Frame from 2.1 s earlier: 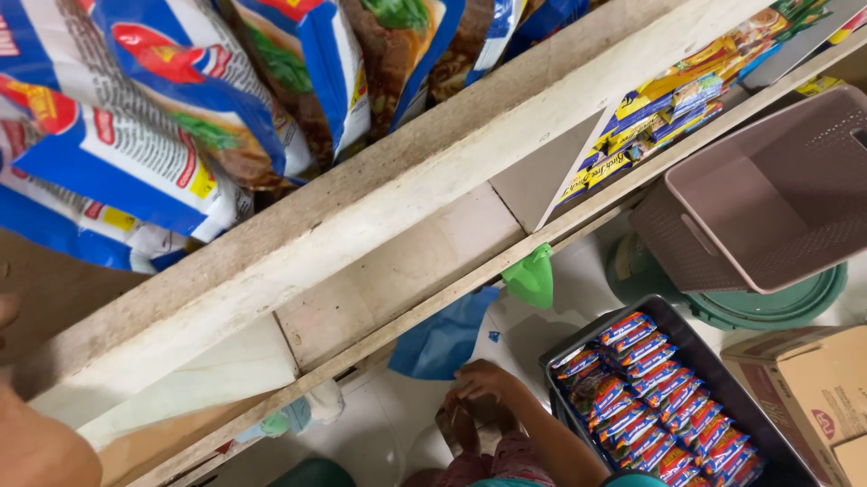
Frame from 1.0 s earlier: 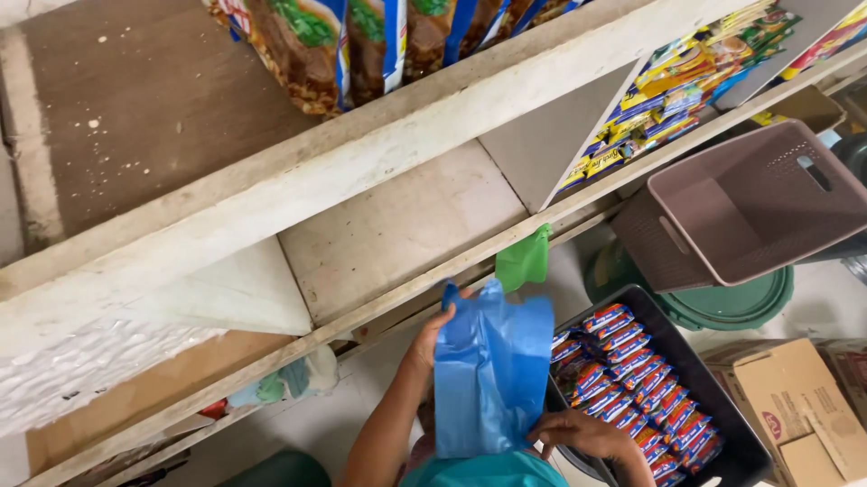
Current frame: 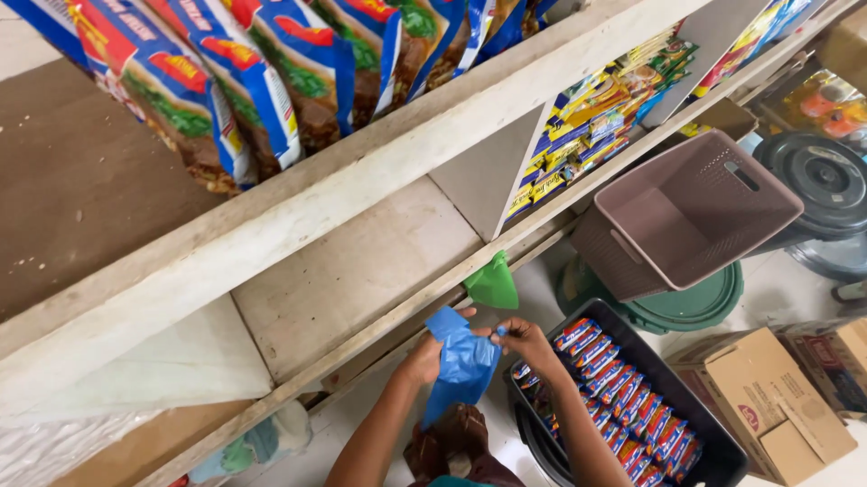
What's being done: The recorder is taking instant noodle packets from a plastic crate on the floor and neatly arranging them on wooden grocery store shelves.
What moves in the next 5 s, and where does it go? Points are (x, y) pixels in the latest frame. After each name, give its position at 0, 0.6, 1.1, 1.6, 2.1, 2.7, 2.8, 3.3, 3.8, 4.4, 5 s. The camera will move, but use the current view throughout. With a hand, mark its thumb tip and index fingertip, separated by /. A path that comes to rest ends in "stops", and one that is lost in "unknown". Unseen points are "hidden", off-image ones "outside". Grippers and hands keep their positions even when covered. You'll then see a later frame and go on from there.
blue plastic bag: (459, 363) (491, 292) (486, 287) (486, 288) (490, 289) (502, 290) (505, 292) (505, 295) (489, 287) (501, 295) (495, 308)
left hand: (453, 318)/(473, 312) (486, 276)/(487, 270) (479, 283)/(482, 269) (481, 275)/(480, 269) (482, 289)/(479, 276) (502, 289)/(497, 261) (502, 289)/(494, 259) (499, 293)/(492, 262) (467, 369)/(468, 352) (498, 290)/(502, 268) (495, 281)/(502, 258)
right hand: (494, 339)/(495, 335) (508, 263)/(504, 267) (502, 256)/(498, 258) (500, 259)/(497, 260) (501, 260)/(499, 258) (502, 257)/(501, 256) (503, 256)/(502, 256) (505, 261)/(512, 255) (501, 257)/(505, 255) (518, 287)/(515, 283) (502, 305)/(491, 313)

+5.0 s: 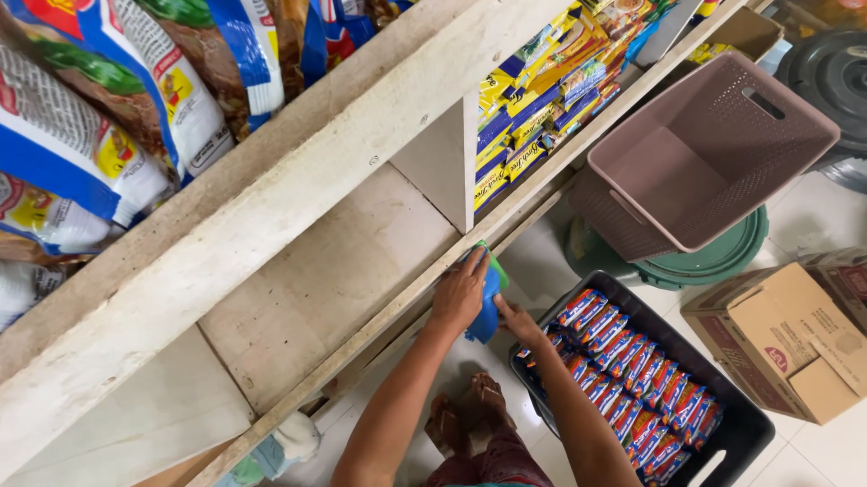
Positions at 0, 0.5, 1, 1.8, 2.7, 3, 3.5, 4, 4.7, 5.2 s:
blue plastic bag: (488, 304) (492, 313) (487, 306) (498, 296) (508, 297) (506, 297) (497, 267) (495, 271) stops
left hand: (481, 281)/(485, 254) (482, 279)/(484, 255) (477, 278)/(487, 259) (471, 280)/(485, 261) (472, 277)/(485, 259) (472, 278)/(486, 260) (470, 277)/(484, 262) (471, 280)/(484, 265) (472, 282)/(486, 267) (463, 297)/(484, 274)
right hand: (497, 295)/(488, 302) (507, 294)/(501, 291) (512, 271)/(536, 232) (507, 220)/(497, 224) (525, 258)/(526, 242) (503, 230)/(500, 223) (529, 240)/(534, 235) (505, 260)/(532, 234) (515, 240)/(517, 230) (531, 350)/(529, 346)

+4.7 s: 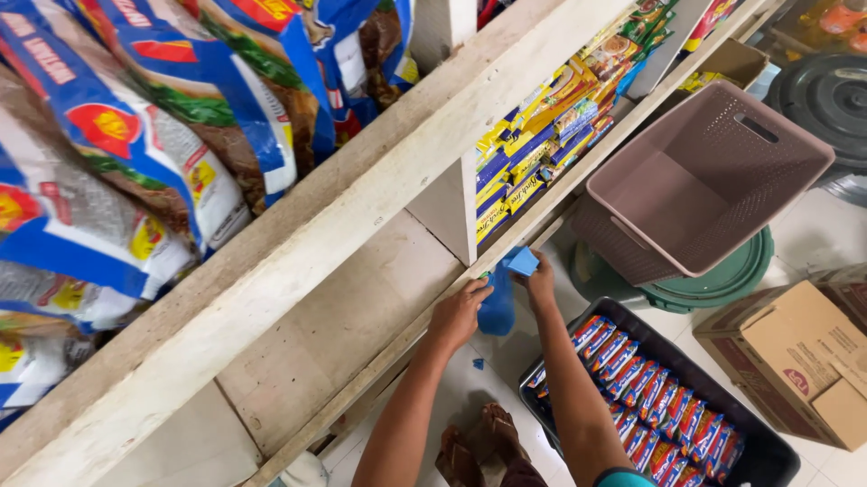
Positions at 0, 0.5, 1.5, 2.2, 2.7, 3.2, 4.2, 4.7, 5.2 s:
blue plastic bag: (500, 295) (498, 298) (487, 303) (485, 317) (479, 310) stops
blue instant noodle packet: hidden hidden hidden hidden hidden (578, 405) (585, 412) (547, 396) (508, 387)
left hand: (477, 305)/(491, 289) (469, 320)/(489, 297) (517, 399)/(520, 384) (463, 436)/(465, 425) (494, 433)/(496, 422) (526, 441)/(530, 430) (584, 406)/(575, 361) (525, 360)/(524, 368) (465, 358)/(466, 352)
right hand: (519, 261)/(520, 251) (541, 371)/(539, 367) (513, 323)/(511, 319) (486, 277)/(480, 268) (540, 341)/(536, 336) (579, 415)/(587, 411) (596, 423)/(593, 403) (589, 381)/(584, 384) (543, 356)/(540, 362)

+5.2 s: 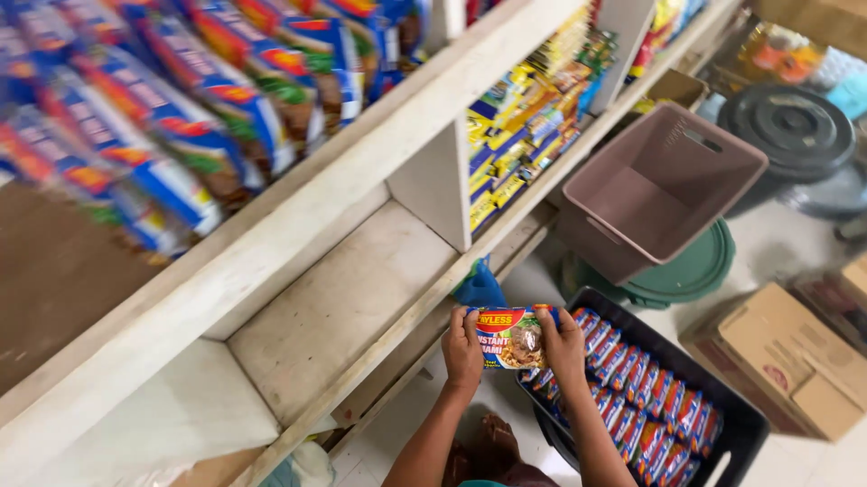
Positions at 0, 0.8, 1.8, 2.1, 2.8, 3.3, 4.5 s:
blue instant noodle packet: (511, 338) (441, 340) outside outside outside outside (16, 161)
left hand: (473, 312)/(474, 310) (386, 340)/(391, 355) outside outside outside outside outside
right hand: (539, 311)/(537, 319) (485, 287)/(479, 292) unknown

